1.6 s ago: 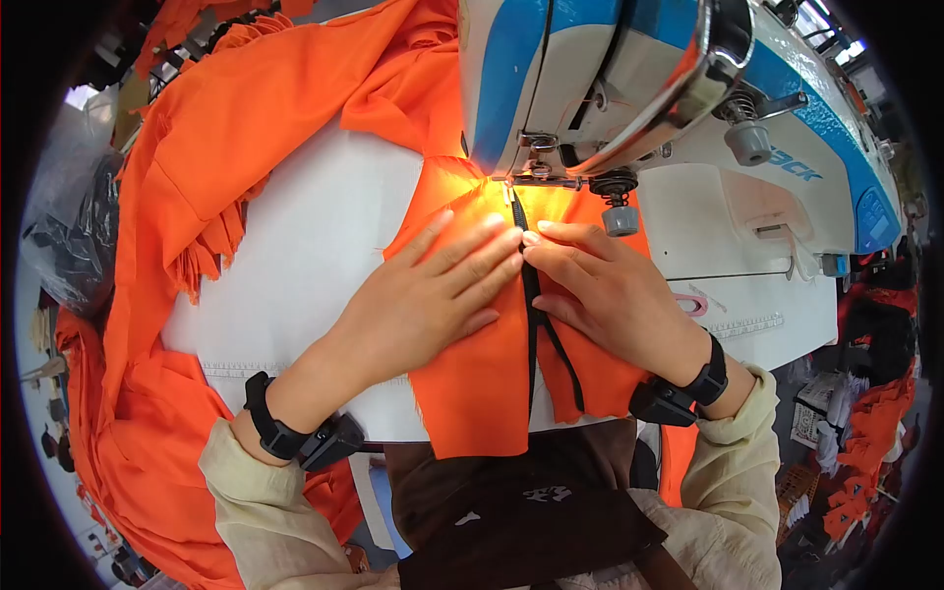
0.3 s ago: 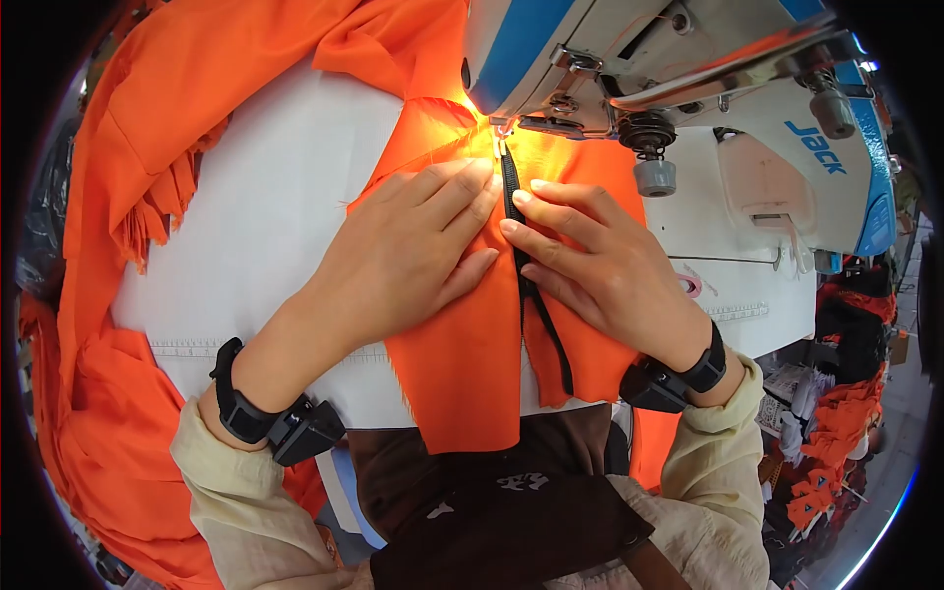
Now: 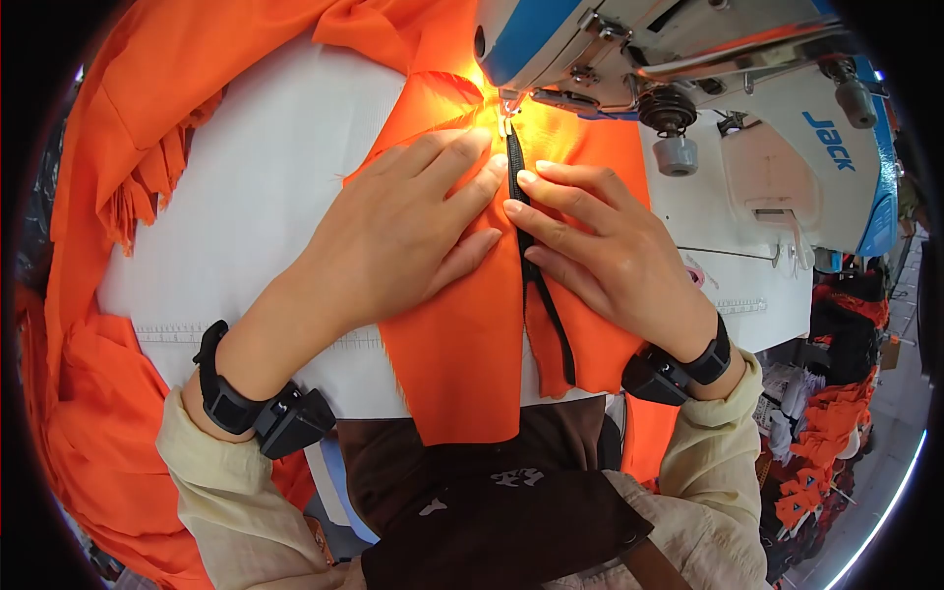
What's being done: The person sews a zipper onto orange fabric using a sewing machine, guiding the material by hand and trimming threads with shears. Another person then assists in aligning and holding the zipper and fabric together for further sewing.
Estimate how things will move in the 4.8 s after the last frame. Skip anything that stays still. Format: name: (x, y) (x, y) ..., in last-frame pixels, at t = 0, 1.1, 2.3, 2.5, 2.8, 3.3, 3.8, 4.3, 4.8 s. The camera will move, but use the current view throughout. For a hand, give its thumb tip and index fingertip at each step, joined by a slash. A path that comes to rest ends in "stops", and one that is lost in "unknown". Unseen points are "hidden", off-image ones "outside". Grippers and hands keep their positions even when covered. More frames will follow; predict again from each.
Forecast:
orange garment with black zipper: (509, 236) (509, 270) (510, 241) (509, 243) (511, 242) (515, 235) stops
left hand: (477, 229)/(498, 162) (494, 236)/(496, 151) (498, 233)/(503, 169) (489, 232)/(500, 168) (490, 238)/(505, 169) (496, 234)/(507, 170) (505, 240)/(503, 182) (494, 239)/(505, 172) (500, 241)/(521, 179)

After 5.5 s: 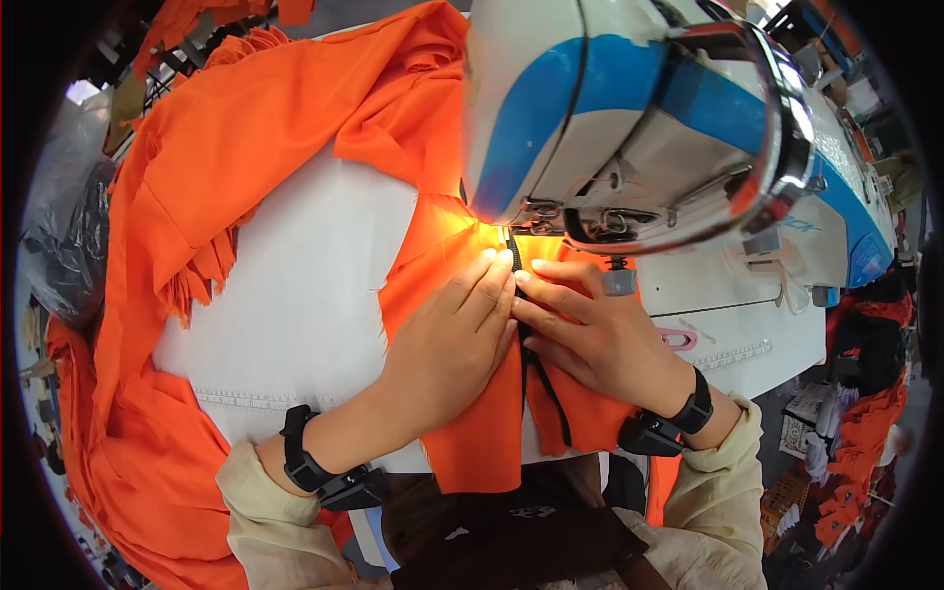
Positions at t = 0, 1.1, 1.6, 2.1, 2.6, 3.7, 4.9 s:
orange garment with black zipper: (516, 322) (513, 315) (512, 319) (508, 322) (519, 323) (534, 319) (532, 303)
left hand: (505, 325)/(509, 278) (504, 314)/(504, 266) (494, 348)/(505, 284) (468, 427)/(509, 374) (454, 391)/(513, 355) (494, 270)/(496, 279) (491, 269)/(492, 253)
right hand: (532, 346)/(515, 306) (533, 333)/(517, 293) (529, 327)/(512, 289) (528, 324)/(514, 290) (563, 445)/(536, 410) (541, 437)/(533, 424) (504, 491)/(515, 415)

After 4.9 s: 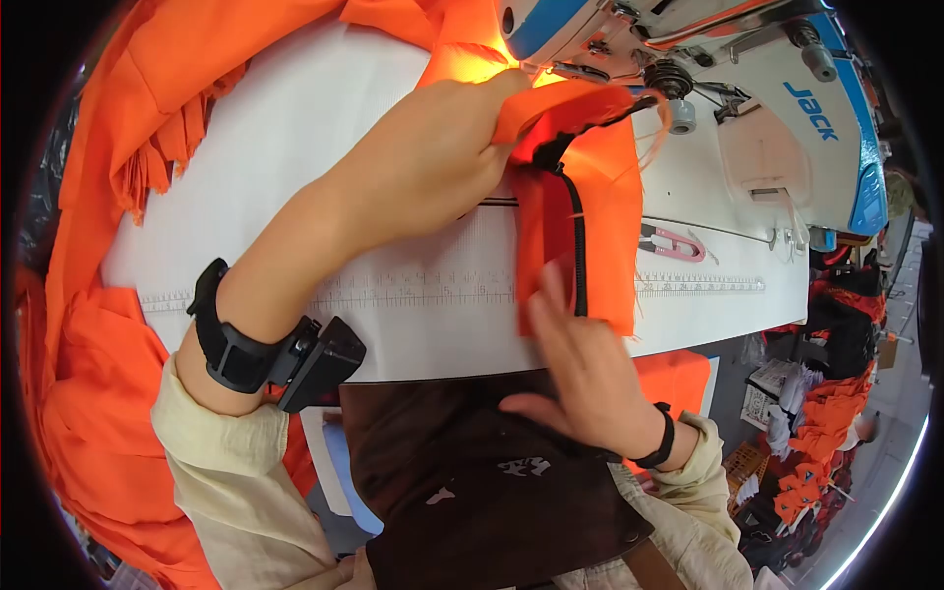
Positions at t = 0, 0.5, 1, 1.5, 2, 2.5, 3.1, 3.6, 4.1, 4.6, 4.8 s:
orange garment with black zipper: (558, 165) (558, 168) (554, 176) (556, 173) (537, 174) (531, 191) stops
left hand: (518, 117)/(515, 110) (527, 119)/(554, 108) (483, 161)/(525, 136) (463, 139)/(531, 106) (484, 196)/(491, 147) (466, 221)/(514, 184) (487, 230)/(515, 186) (487, 229)/(513, 194) (496, 223)/(515, 189) (492, 217)/(514, 180) (488, 219)/(513, 182)
right hand: (501, 409)/(525, 305) (505, 409)/(539, 309) (494, 403)/(526, 324) (506, 401)/(540, 326) (510, 400)/(541, 329) (512, 398)/(540, 333) (522, 391)/(537, 335) (522, 390)/(536, 334) (522, 388)/(533, 333) (519, 378)/(534, 331) (515, 381)/(533, 328)

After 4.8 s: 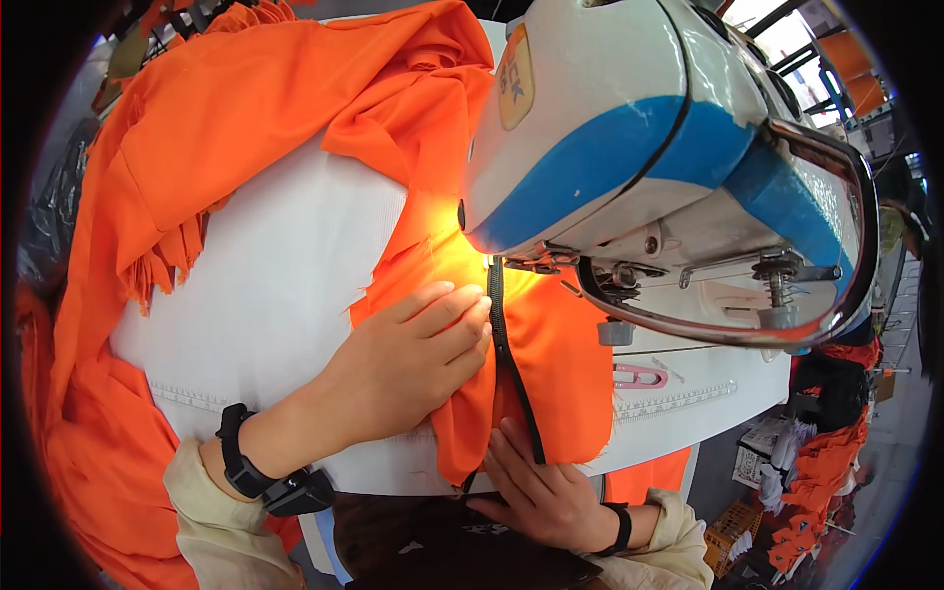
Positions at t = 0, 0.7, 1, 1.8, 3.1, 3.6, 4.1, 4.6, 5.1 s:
orange garment with black zipper: (499, 333) (497, 329) (497, 330) (496, 327) (497, 320) (496, 302) (495, 294) (488, 287) (494, 286)
left hand: (454, 370)/(478, 336) (457, 375)/(488, 331) (446, 368)/(491, 330) (453, 377)/(481, 336) (453, 374)/(480, 334) (441, 348)/(481, 309) (434, 333)/(481, 289) (458, 358)/(498, 321) (461, 360)/(504, 324)
right hand: (478, 494)/(494, 454) (477, 494)/(495, 453) (512, 522)/(511, 500) (523, 381)/(510, 331) (530, 373)/(515, 325) (521, 349)/(509, 301) (522, 333)/(513, 290) (510, 294)/(514, 265) (507, 288)/(512, 274)

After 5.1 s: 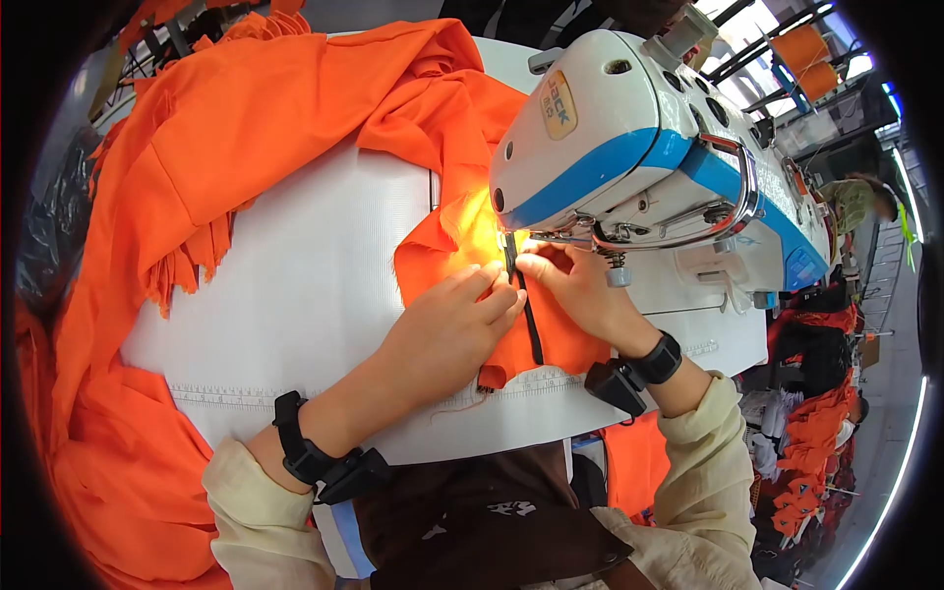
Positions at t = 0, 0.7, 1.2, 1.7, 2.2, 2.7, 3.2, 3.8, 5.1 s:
orange garment with black zipper: (506, 265) (506, 259) (507, 257) (505, 257) (506, 256) (509, 255) (509, 268) (515, 276) (519, 286)
left hand: (484, 331)/(518, 297) (485, 329)/(517, 294) (492, 331)/(513, 297) (491, 334)/(514, 299) (491, 330)/(499, 312) (490, 332)/(501, 309) (480, 334)/(507, 299) (459, 341)/(505, 316) (501, 338)/(510, 324)
right hand: (516, 267)/(518, 256) (533, 243)/(512, 225) (541, 241)/(529, 233) (535, 245)/(515, 228) (542, 244)/(515, 226) (560, 254)/(547, 234) (540, 347)/(527, 314) (502, 414)/(508, 365) (497, 427)/(508, 374)

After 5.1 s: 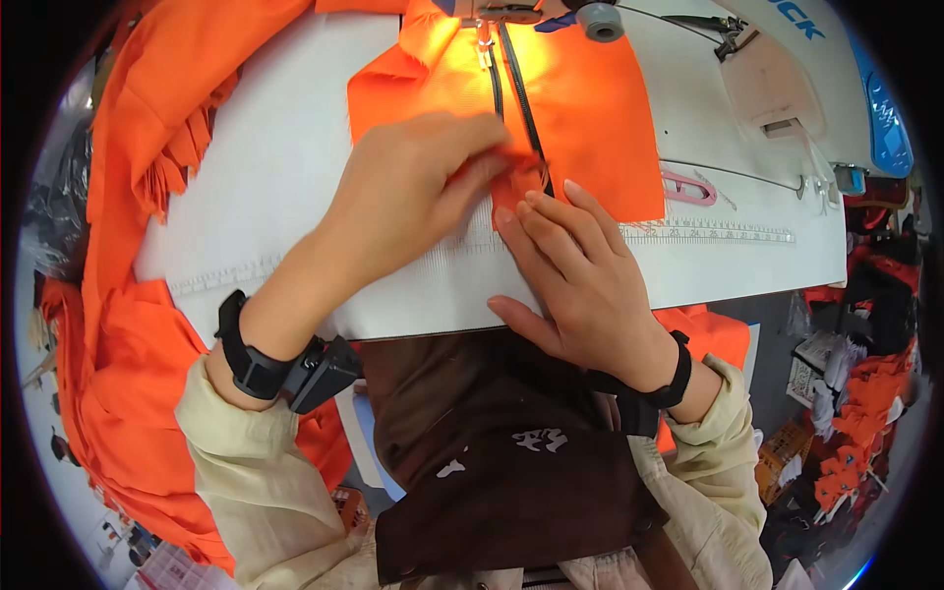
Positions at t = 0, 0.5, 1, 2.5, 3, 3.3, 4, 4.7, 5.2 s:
orange garment with black zipper: (504, 100) (507, 98) (507, 93) (500, 122) (508, 95) (509, 102) (506, 114) stops
left hand: (486, 167)/(496, 147) (439, 19)/(467, 5) (479, 147)/(466, 135) (458, 59)/(452, 63) (467, 103)/(475, 65) (446, 179)/(495, 129) (464, 176)/(494, 139) (468, 183)/(489, 140) (506, 232)/(491, 145)
right hand: (497, 297)/(505, 220) (501, 295)/(505, 215) (497, 300)/(506, 218) (503, 297)/(496, 218) (502, 299)/(505, 215) (498, 306)/(513, 225) (495, 310)/(516, 238) (497, 313)/(520, 236) (521, 298)/(532, 254)

